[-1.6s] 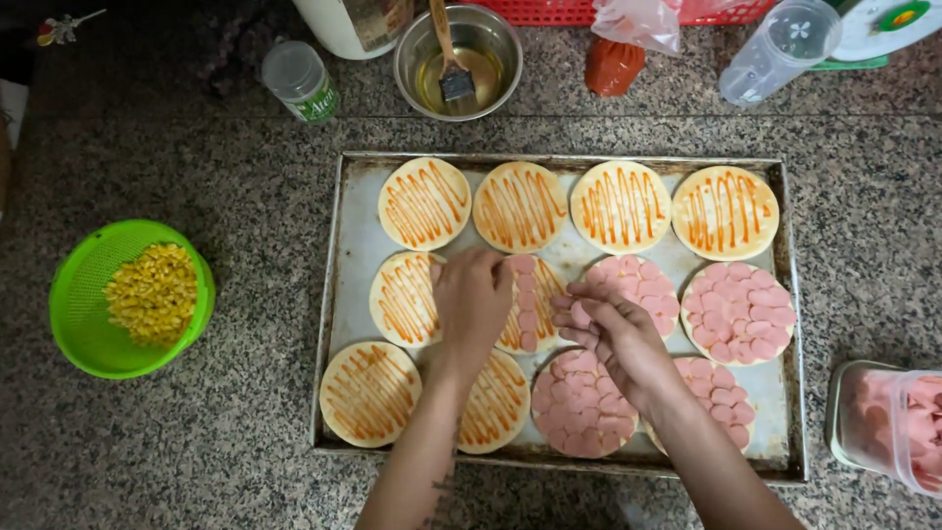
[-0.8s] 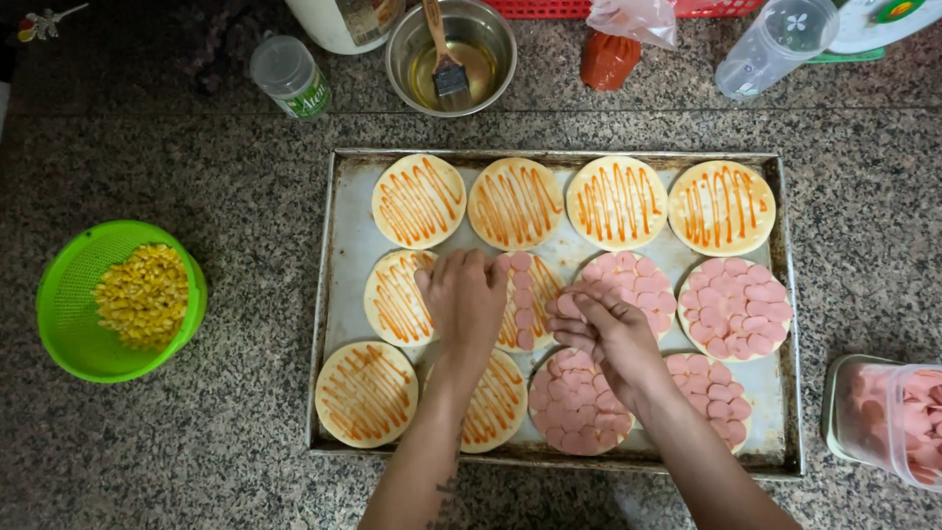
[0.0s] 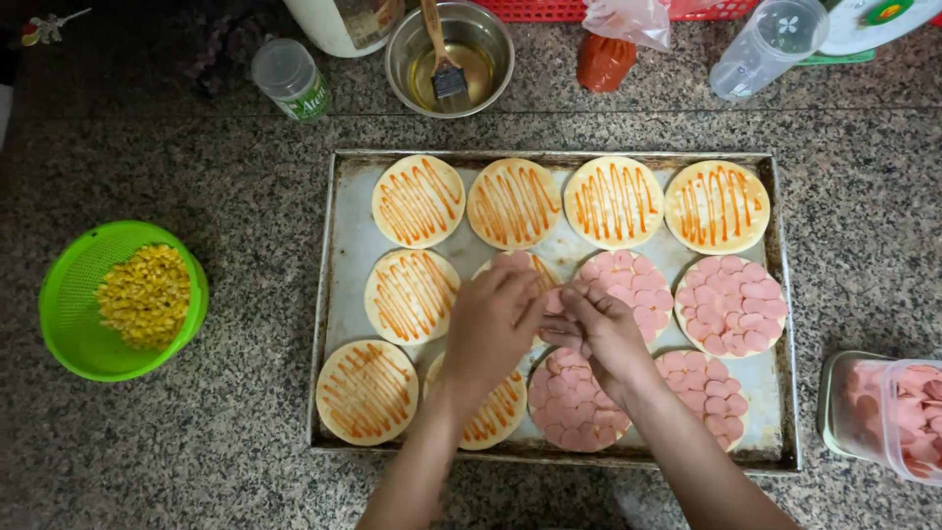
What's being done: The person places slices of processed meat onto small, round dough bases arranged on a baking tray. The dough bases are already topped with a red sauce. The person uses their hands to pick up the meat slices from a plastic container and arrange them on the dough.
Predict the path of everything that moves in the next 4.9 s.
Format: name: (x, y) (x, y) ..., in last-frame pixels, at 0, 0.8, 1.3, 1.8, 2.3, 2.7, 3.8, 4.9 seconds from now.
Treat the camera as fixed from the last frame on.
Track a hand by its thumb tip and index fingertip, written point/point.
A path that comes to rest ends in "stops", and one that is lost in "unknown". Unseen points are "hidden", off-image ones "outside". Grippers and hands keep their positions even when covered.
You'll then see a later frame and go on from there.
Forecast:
handful of pink meat slices: (556, 303) (548, 311) (549, 310) (544, 312) (539, 311) (528, 325) (540, 320) (529, 327)
left hand: (548, 300)/(540, 284) (468, 279)/(464, 286) (483, 277)/(474, 285) (488, 275)/(474, 288) (517, 310)/(509, 311) (516, 336)/(514, 329) (476, 293)/(465, 300) (525, 348)/(521, 337)
right hand: (564, 289)/(554, 294) (552, 300)/(538, 303) (554, 299)/(543, 304) (551, 299)/(535, 307) (544, 302)/(531, 306) (522, 320)/(510, 328) (543, 311)/(539, 312) (521, 332)/(519, 324)

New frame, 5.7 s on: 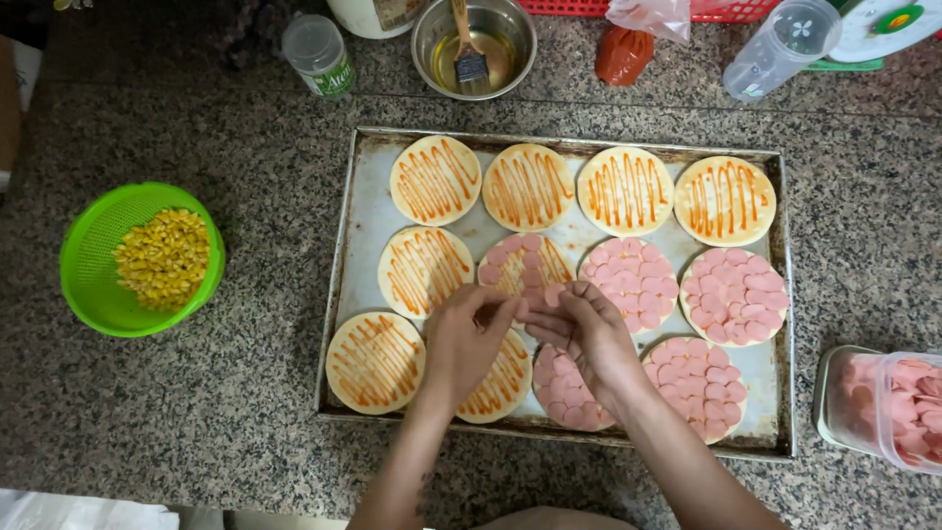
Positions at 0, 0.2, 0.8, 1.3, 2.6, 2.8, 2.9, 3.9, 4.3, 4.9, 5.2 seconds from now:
handful of pink meat slices: hidden hidden hidden hidden hidden hidden hidden hidden (908, 395) (815, 421) (666, 392)
left hand: (520, 305)/(513, 310) (514, 306)/(506, 311) (496, 291)/(485, 300) (495, 292)/(480, 301) (507, 305)/(495, 314) (503, 305)/(492, 313) (503, 305)/(491, 313) (798, 421)/(779, 397) (816, 455)/(805, 436) (847, 446)/(855, 418) (672, 401)/(670, 395)
right hand: (565, 294)/(556, 294) (554, 298)/(549, 294) (546, 291)/(541, 293) (544, 300)/(540, 298) (566, 301)/(554, 298) (562, 302)/(551, 301) (563, 302)/(552, 301) (882, 400)/(883, 379) (898, 400)/(874, 385) (796, 399)/(760, 364) (666, 373)/(637, 347)

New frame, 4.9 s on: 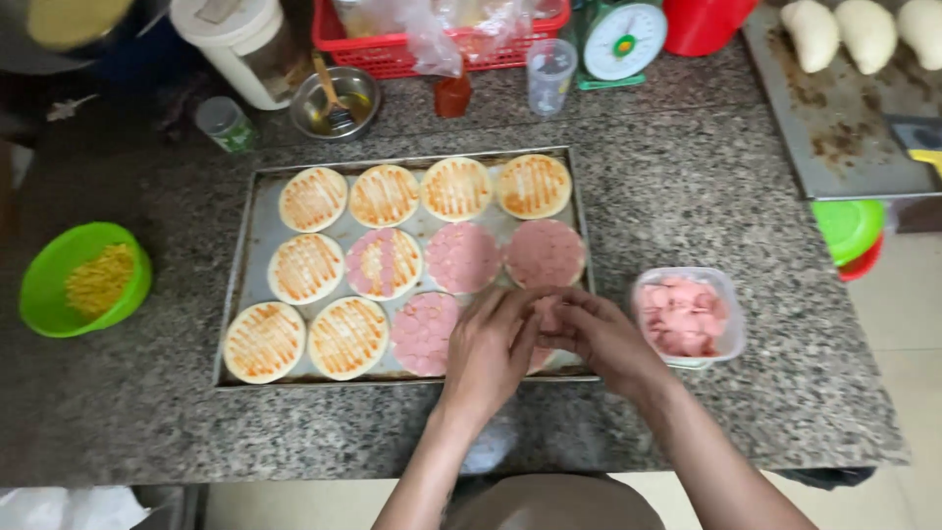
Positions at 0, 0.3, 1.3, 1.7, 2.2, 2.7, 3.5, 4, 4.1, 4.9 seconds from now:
handful of pink meat slices: (549, 314) (452, 314) (432, 304) (419, 296) (417, 290) (417, 274) (407, 271) (404, 276) (404, 278) (415, 277)
left hand: (540, 313)/(546, 294) (435, 309)/(437, 306) (373, 292)/(368, 298) (378, 292)/(371, 299) (383, 281)/(379, 276) (357, 247)/(359, 250) (382, 252)/(379, 252) (384, 275)/(378, 267) (387, 280)/(378, 274) (372, 267)/(371, 268)
right hand: (551, 307)/(534, 290) (463, 306)/(449, 294) (421, 303)/(423, 302) (415, 281)/(416, 282) (414, 277)/(413, 275) (414, 261)/(415, 260) (404, 261)/(403, 258) (393, 268)/(398, 258) (392, 273)/(398, 260) (412, 277)/(419, 265)

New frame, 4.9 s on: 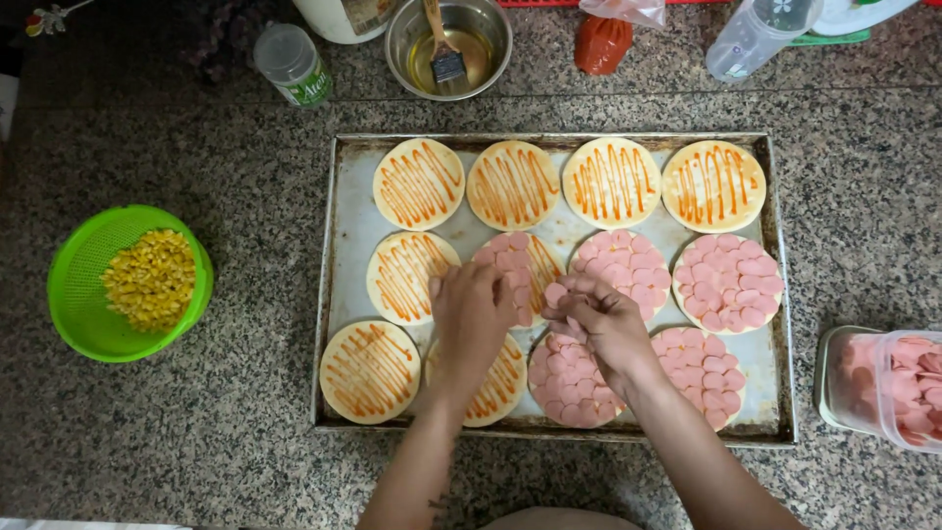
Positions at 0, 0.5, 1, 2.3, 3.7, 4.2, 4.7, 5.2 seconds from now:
handful of pink meat slices: (561, 300) (553, 302) (550, 309) (543, 304) (543, 300) (547, 310) (539, 309) (539, 312)
left hand: (508, 285)/(503, 285) (502, 278)/(494, 285) (534, 310)/(530, 301) (523, 299)/(515, 293) (540, 299)/(536, 293) (539, 314)/(546, 296) (533, 308)/(526, 308) (531, 313)/(533, 301)
right hand: (560, 302)/(561, 282) (555, 300)/(550, 287) (546, 315)/(543, 283) (553, 297)/(542, 284) (544, 294)/(531, 285) (553, 297)/(536, 270) (548, 294)/(527, 280) (544, 300)/(527, 276)

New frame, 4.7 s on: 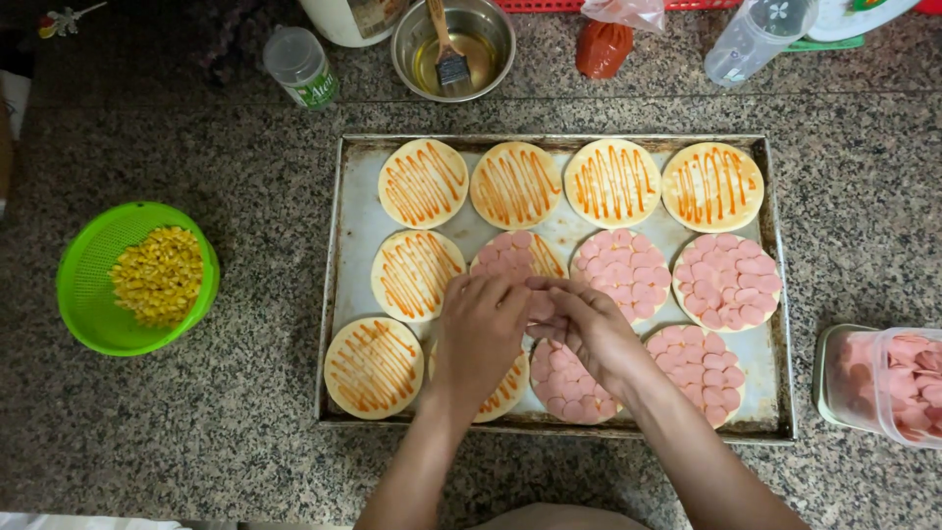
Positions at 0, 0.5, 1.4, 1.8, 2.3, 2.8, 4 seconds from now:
handful of pink meat slices: (542, 306) (541, 309) (561, 304) (561, 305) (556, 303) (595, 288) (588, 304)
left hand: (535, 304)/(529, 304) (533, 309)/(536, 297) (496, 289)/(489, 295) (504, 287)/(493, 295) (552, 294)/(551, 289) (548, 258)/(543, 257) (580, 292)/(576, 288)
right hand: (551, 291)/(529, 278) (547, 298)/(530, 275) (558, 300)/(548, 279) (559, 294)/(552, 286) (555, 302)/(545, 287) (589, 275)/(585, 270) (587, 271)/(575, 278)

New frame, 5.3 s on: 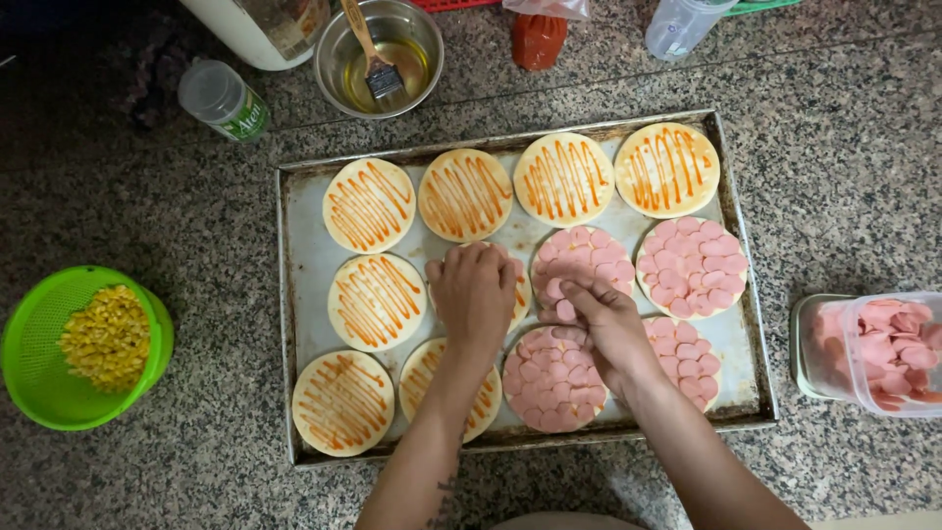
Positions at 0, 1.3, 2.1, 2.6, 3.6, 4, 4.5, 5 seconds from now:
handful of pink meat slices: (565, 300) (581, 302) (562, 314) (562, 319) (560, 312) (556, 315) (567, 311) (556, 312)
left hand: (510, 267)/(499, 275) (519, 284)/(507, 290) (554, 316)/(552, 305) (554, 332)/(550, 326) (522, 303)/(510, 311) (523, 321)/(516, 321) (505, 322)/(498, 325) (506, 321)/(496, 321)
right hand: (558, 278)/(551, 274) (579, 287)/(568, 275) (572, 290)/(557, 296) (561, 307)/(554, 300) (565, 302)/(557, 294) (555, 306)/(545, 300) (570, 305)/(559, 296) (550, 311)/(545, 300)

